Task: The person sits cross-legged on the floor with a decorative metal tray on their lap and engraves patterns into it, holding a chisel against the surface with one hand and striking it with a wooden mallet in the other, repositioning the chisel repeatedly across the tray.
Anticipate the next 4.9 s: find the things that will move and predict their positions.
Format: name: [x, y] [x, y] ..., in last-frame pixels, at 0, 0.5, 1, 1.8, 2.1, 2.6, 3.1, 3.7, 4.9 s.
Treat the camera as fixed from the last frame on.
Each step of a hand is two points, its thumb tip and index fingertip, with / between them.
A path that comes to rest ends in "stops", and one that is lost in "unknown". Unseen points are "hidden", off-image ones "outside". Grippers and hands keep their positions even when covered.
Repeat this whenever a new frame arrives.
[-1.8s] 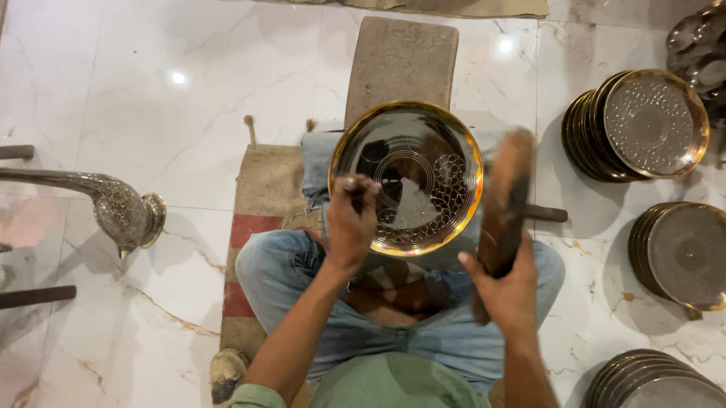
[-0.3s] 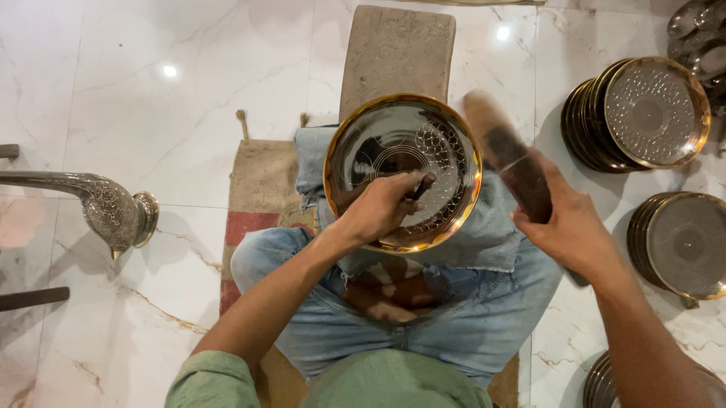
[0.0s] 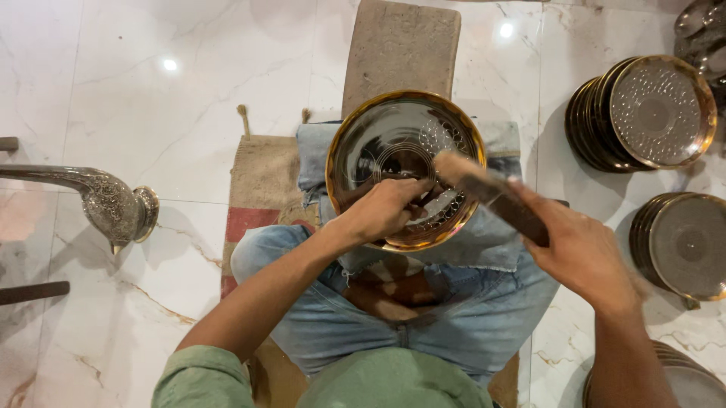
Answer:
small metal chisel: [427, 193] [434, 204] [431, 212] [372, 175] [400, 171] [374, 171] [404, 162] [447, 180] [439, 186]
wooden mallet stick: [516, 212] [522, 221] [508, 251] [476, 205] [578, 189] [528, 244] [606, 256] [623, 202] [504, 214]
left hand: [422, 211]/[439, 180] [423, 218]/[445, 197] [424, 228]/[446, 210] [393, 186]/[385, 167] [415, 186]/[410, 159] [388, 187]/[381, 159] [416, 184]/[411, 151] [435, 200]/[456, 172] [429, 202]/[449, 182]
right hand: [520, 238]/[519, 175] [502, 255]/[531, 198] [489, 278]/[517, 233] [450, 235]/[497, 189] [510, 212]/[572, 183] [484, 258]/[510, 247] [498, 247]/[551, 220] [535, 226]/[583, 200] [499, 242]/[534, 194]

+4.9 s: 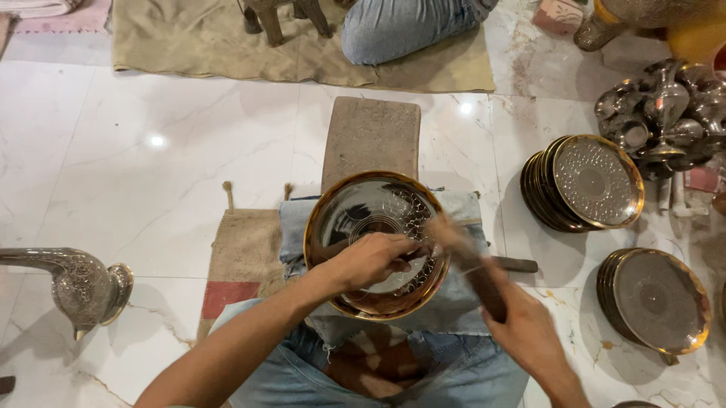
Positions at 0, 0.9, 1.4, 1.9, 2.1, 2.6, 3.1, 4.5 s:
small metal chisel: [415, 252] [376, 252] [362, 241] [371, 226] [394, 236] [412, 249] [428, 266] [366, 259]
wooden mallet stick: [479, 275] [461, 239] [547, 266] [539, 321] [557, 327] [516, 271] [512, 304] [487, 245]
left hand: [407, 268]/[424, 248] [385, 262]/[377, 245] [379, 250]/[369, 235] [393, 239]/[380, 218] [407, 248]/[401, 223] [411, 267]/[422, 235] [412, 282]/[436, 260] [378, 263]/[369, 250]
right hand: [477, 304]/[503, 255] [474, 258]/[425, 197] [469, 274]/[489, 258] [453, 299]/[484, 269] [466, 311]/[505, 276] [491, 298]/[528, 246] [484, 333]/[512, 289] [464, 253]/[403, 205]

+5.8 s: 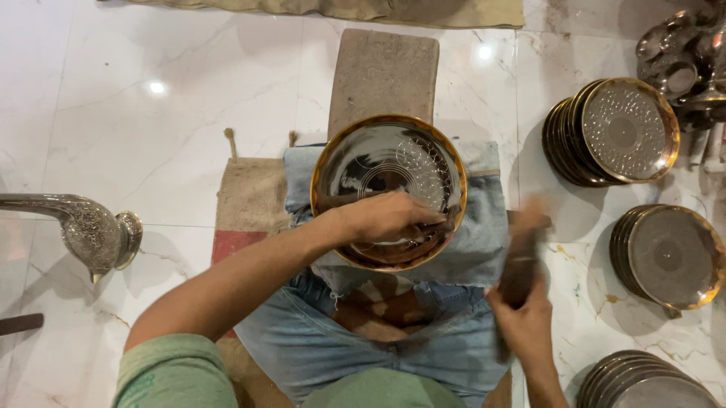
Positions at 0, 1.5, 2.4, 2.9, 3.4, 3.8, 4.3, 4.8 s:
small metal chisel: [434, 227] [378, 212] [366, 218] [385, 189] [411, 205] [420, 208] [438, 246] [422, 225]
wooden mallet stick: [518, 272] [468, 205] [551, 233] [579, 277] [542, 190] [503, 224] [508, 291] [502, 253]
left hand: [418, 239]/[445, 222] [388, 221]/[379, 211] [387, 217]/[374, 207] [402, 206]/[390, 177] [416, 223]/[418, 189] [419, 229]/[433, 201] [418, 258]/[450, 244] [409, 243]/[432, 219]
right hand: [486, 288]/[519, 252] [485, 220]/[429, 171] [490, 241]/[541, 219] [480, 253]/[525, 215] [508, 228]/[557, 176] [511, 249]/[528, 193] [472, 303]/[513, 271] [484, 281]/[515, 229]

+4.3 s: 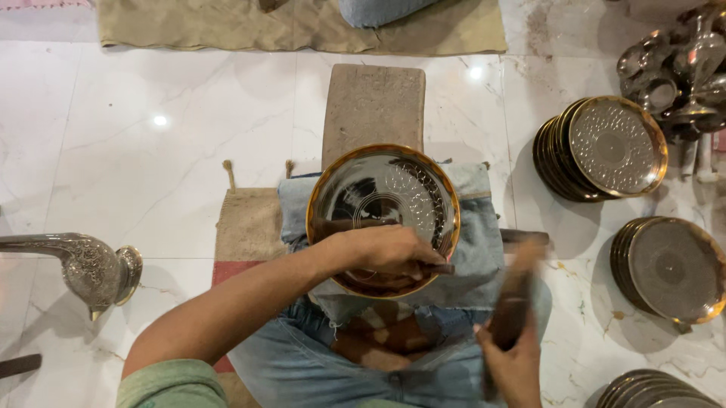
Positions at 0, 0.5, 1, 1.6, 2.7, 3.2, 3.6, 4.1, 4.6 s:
small metal chisel: [437, 269] [420, 248] [379, 244] [413, 237] [436, 275] [417, 253] [381, 242] [356, 268] [346, 228]
wooden mallet stick: [510, 312] [501, 273] [503, 233] [522, 206] [500, 334] [545, 274] [482, 227] [498, 229] [453, 238]
left hand: [418, 281]/[448, 266] [407, 266]/[429, 241] [387, 253]/[383, 237] [415, 255]/[419, 222] [421, 287]/[454, 274] [408, 271]/[429, 245] [385, 257]/[386, 232] [372, 264]/[357, 250] [368, 226]/[357, 219]
right hand: [475, 325]/[514, 290] [486, 302]/[513, 248] [484, 245]/[433, 183] [494, 248]/[539, 192] [476, 344]/[512, 317] [499, 296]/[535, 262] [493, 252]/[454, 193] [447, 238]/[371, 203] [447, 269]/[466, 208]

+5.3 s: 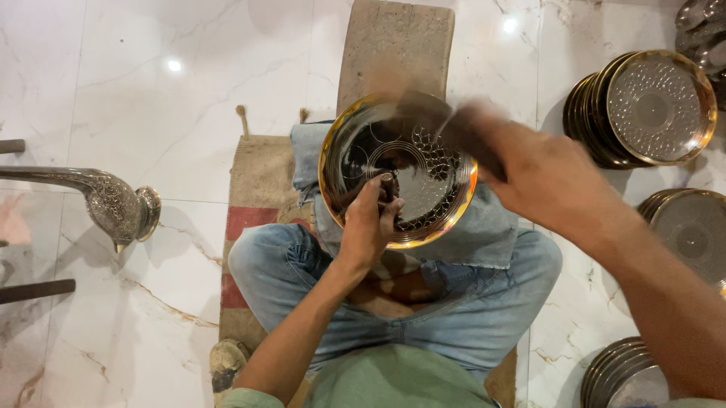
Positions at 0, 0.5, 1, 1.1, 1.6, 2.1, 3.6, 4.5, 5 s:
small metal chisel: [386, 189] [427, 198] [406, 184] [406, 186] [391, 190] [373, 199] [423, 200] [374, 200] [412, 200]
wooden mallet stick: [459, 134] [535, 208] [528, 256] [525, 230] [509, 183] [476, 171] [551, 242] [513, 176] [493, 211]
left hand: [400, 202]/[389, 178] [421, 218]/[436, 190] [409, 208]/[410, 172] [410, 206]/[410, 172] [398, 204]/[394, 184] [389, 208]/[376, 197] [413, 220]/[432, 194] [385, 209]/[374, 196] [403, 220]/[421, 189]
right hand: [482, 172]/[488, 94] [512, 249]/[529, 193] [499, 277]/[546, 238] [505, 260]/[554, 214] [495, 198]/[462, 143] [470, 181]/[416, 130] [503, 257]/[561, 225] [483, 173]/[426, 141] [509, 242]/[502, 182]

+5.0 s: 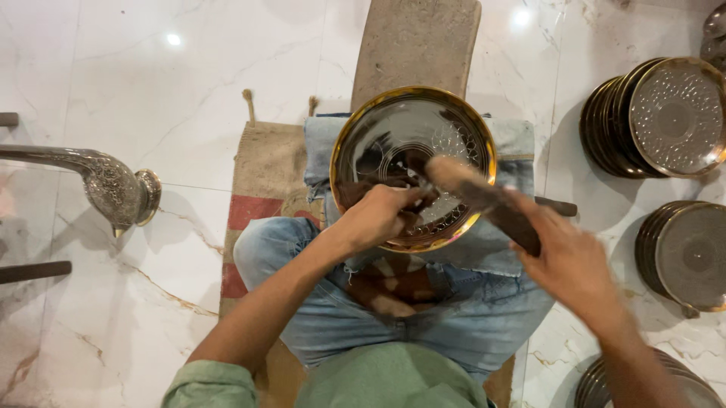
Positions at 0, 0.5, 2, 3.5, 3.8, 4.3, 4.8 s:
small metal chisel: [422, 199] [418, 197] [390, 199] [426, 198] [446, 223] [419, 196] [400, 197]
wooden mallet stick: [505, 215] [558, 215] [540, 188] [515, 200] [507, 266] [521, 269] [541, 201]
left hand: [411, 219]/[432, 189] [412, 217]/[424, 189] [393, 210]/[390, 189] [425, 217]/[434, 192] [431, 237]/[444, 226] [419, 219]/[426, 183] [406, 210]/[401, 193]
right hand: [518, 248]/[516, 186] [504, 239]/[550, 195] [510, 187]/[456, 134] [534, 239]/[529, 173] [499, 286]/[540, 251] [490, 287]/[543, 250] [506, 206]/[485, 143]

